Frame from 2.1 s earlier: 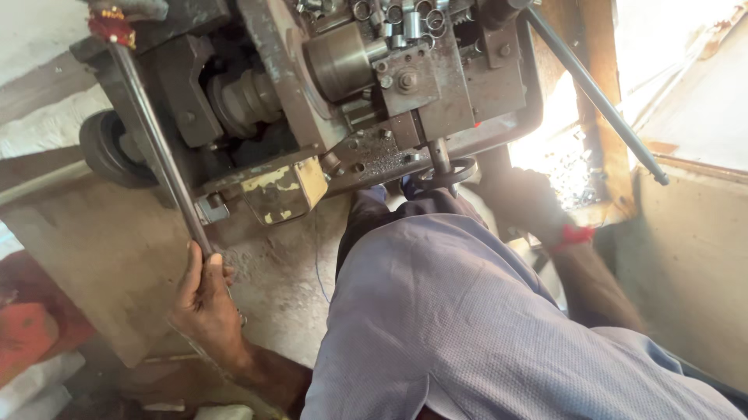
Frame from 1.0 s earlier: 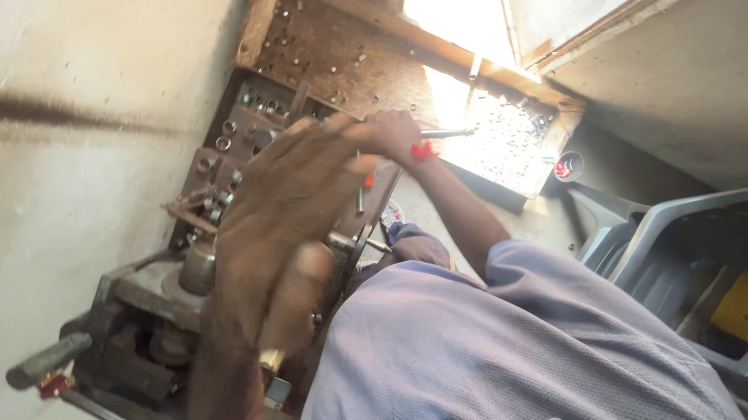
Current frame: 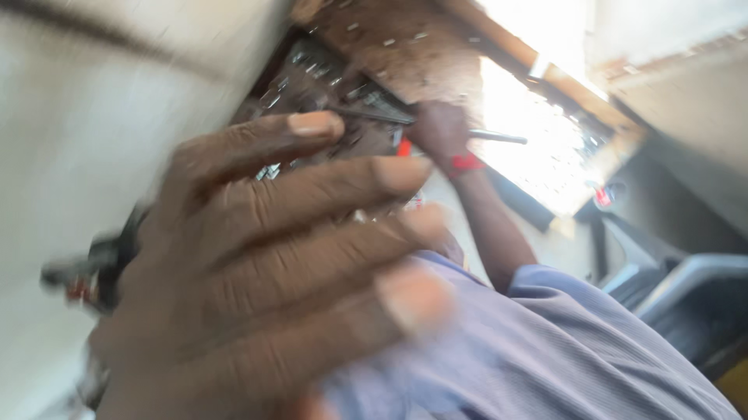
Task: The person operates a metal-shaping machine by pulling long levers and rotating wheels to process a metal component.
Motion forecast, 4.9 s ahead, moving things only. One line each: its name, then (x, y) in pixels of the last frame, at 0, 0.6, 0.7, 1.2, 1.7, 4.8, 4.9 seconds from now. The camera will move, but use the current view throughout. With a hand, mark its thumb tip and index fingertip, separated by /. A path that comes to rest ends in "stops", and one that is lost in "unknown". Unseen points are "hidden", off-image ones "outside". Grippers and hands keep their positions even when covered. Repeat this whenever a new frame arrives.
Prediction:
long steel lever with red ornament: hidden (188, 164) (195, 166) (191, 141) (195, 139) (189, 136) (189, 133)
bunch of small cut metal rings: (419, 50) (419, 50) (419, 50) (430, 26) hidden hidden hidden
left hand: (414, 268)/(417, 229) (225, 263)/(194, 261) (236, 251)/(220, 243) (228, 244)/(241, 239) (230, 240)/(239, 237) (223, 242)/(235, 243) (222, 242)/(234, 243)
right hand: (416, 121)/(424, 110) (509, 91)/(528, 62) (487, 82)/(501, 35) (451, 42)/outside (443, 27)/outside (471, 12)/outside (468, 16)/(481, 0)

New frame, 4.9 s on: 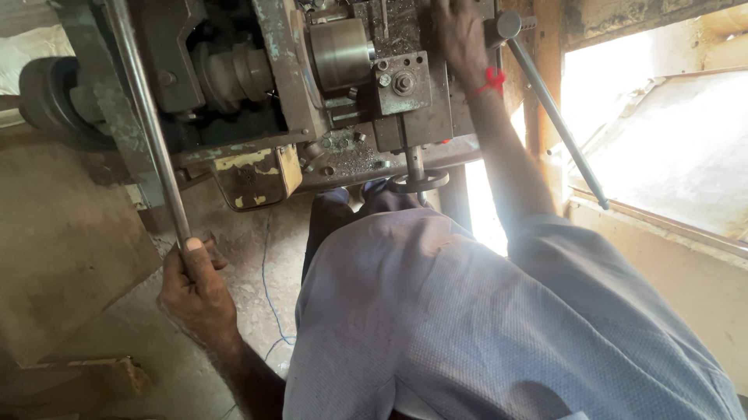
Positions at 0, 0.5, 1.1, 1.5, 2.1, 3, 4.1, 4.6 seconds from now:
long steel lever with red ornament: (152, 123) (147, 114) (147, 116) (143, 117) (162, 137) (164, 140) (141, 175) (155, 224)
black handwheel: (418, 182) (418, 182) (418, 182) (418, 182) (418, 182) (418, 182) (435, 181) (454, 188)
left hand: (192, 241)/(204, 242) (189, 238)/(196, 236) (190, 237)/(195, 236) (187, 239)/(191, 235) (197, 253)/(210, 255) (191, 256)/(183, 254) (78, 353)/(107, 312) (109, 395)/(114, 385)
right hand: (438, 10)/outside (426, 52)/(446, 33) (423, 37)/(437, 27) (474, 37)/(468, 58) (424, 66)/(450, 57) outside (438, 198)/(442, 201) (456, 221)/(462, 219)

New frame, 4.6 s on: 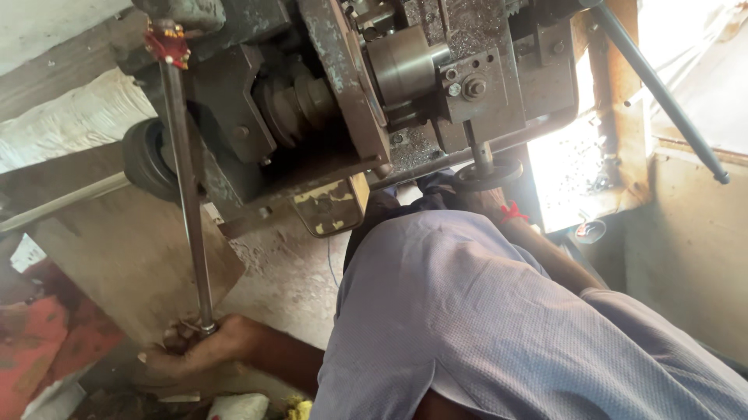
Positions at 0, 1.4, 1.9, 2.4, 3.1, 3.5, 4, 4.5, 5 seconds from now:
long steel lever with red ornament: (188, 192) (406, 95) (361, 101) (169, 158) (168, 159) (173, 162) (175, 158) (188, 154) (176, 161)
black handwheel: (489, 174) (565, 278) (545, 258) (466, 193) (467, 198) (468, 201) stops
left hand: (147, 356)/(151, 346) (251, 147)/(267, 154) (217, 171)/(236, 179) (141, 291)/(97, 303) (96, 307)/(106, 297) (91, 300)/(107, 298) (91, 293)/(113, 296) (140, 287)/(120, 284) (96, 310)/(111, 295)
right hand: (485, 208)/(490, 206) (481, 222)/(474, 226) (460, 223)/(454, 225) (431, 208)/(425, 208) (490, 212)/(490, 221) (489, 208)/(488, 215) (444, 215)/(442, 209) (472, 213)/(473, 205) (440, 215)/(440, 207)

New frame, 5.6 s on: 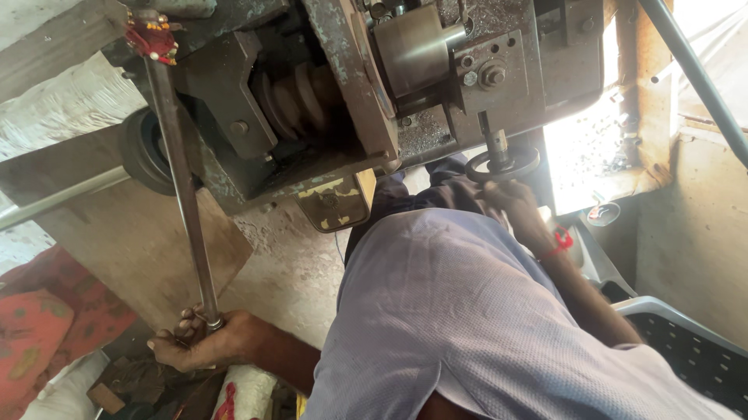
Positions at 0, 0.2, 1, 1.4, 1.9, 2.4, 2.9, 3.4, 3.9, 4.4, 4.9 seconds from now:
left hand: (153, 347)/(164, 331) (152, 347)/(165, 330) (154, 344)/(169, 329) (153, 345)/(171, 328) (149, 347)/(168, 329) (169, 348)/(180, 327) (152, 351)/(168, 333) (152, 348)/(168, 332) (153, 346)/(169, 330) (153, 346)/(169, 327) (148, 350)/(170, 331)
right hand: (489, 185)/(483, 187) (538, 157)/(511, 169) (566, 145)/(536, 180) (571, 141)/(538, 171) (477, 167)/(477, 165) (497, 171)/(503, 159) (519, 174)/(508, 175) (549, 152)/(518, 166) (567, 146)/(534, 178) (570, 142)/(531, 168) (550, 141)/(516, 151)

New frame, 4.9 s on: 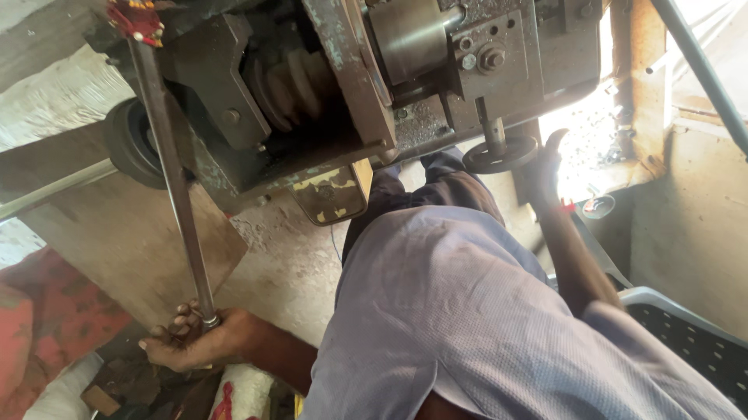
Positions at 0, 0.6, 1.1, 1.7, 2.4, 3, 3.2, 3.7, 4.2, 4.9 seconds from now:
right hand: (551, 133)/(516, 144) (489, 187)/(481, 185) (466, 179)/(464, 174) (540, 149)/(514, 157) (565, 134)/(519, 155) (515, 168)/(512, 160) (477, 182)/(478, 171) (490, 187)/(486, 183) (538, 154)/(515, 153) (530, 154)/(506, 166)

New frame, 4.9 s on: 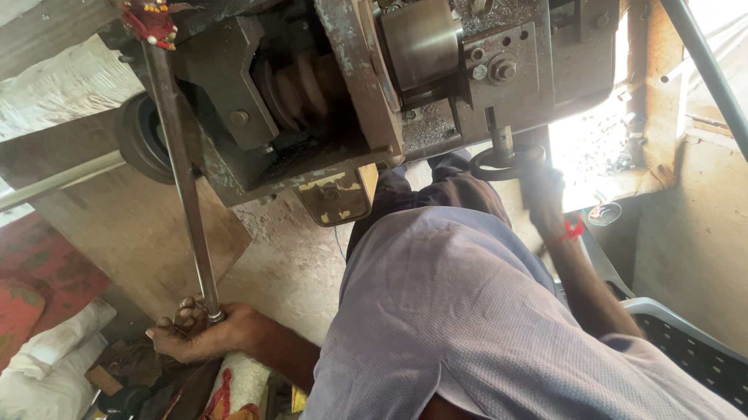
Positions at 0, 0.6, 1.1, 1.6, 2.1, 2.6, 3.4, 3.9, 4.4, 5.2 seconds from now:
right hand: (536, 155)/(510, 166) (470, 179)/(474, 175) (506, 183)/(504, 179) (541, 155)/(520, 158) (570, 137)/(525, 160) (488, 177)/(483, 175) (482, 163)/(486, 164) (472, 186)/(477, 177) (567, 140)/(530, 173) (523, 162)/(509, 172)

